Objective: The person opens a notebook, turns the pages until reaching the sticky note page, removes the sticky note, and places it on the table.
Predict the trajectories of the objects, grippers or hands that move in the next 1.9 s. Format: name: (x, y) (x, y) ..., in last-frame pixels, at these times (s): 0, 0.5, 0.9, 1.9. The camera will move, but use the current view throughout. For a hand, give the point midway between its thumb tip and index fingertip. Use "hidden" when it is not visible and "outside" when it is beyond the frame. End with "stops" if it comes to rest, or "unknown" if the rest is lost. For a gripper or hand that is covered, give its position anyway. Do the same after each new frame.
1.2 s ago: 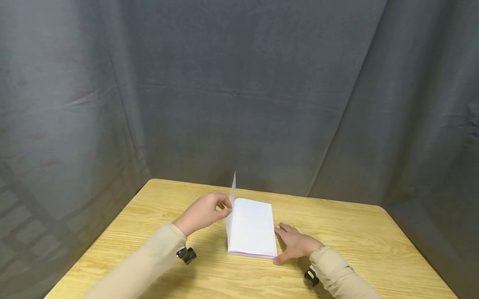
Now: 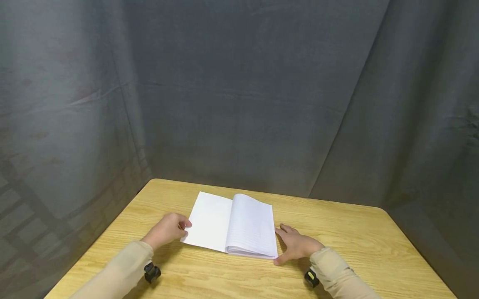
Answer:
left hand: (189, 235) (189, 240) (188, 241) (218, 206)

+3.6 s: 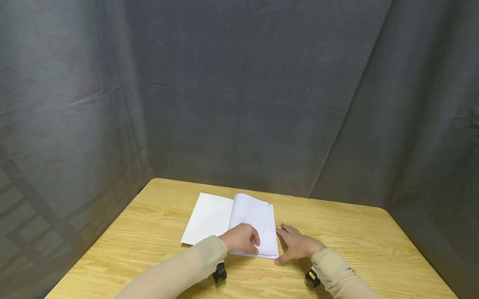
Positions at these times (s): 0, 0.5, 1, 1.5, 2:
left hand: (260, 255) (259, 256) (258, 249) (256, 253) (255, 232)

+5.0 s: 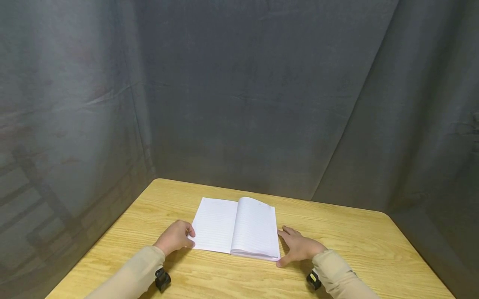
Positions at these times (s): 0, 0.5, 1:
left hand: (193, 246) (202, 230) (244, 219)

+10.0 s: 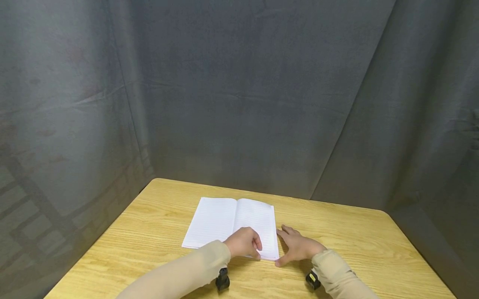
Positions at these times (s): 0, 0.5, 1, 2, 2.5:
left hand: (262, 259) (262, 253) (266, 243) (262, 242) (245, 226)

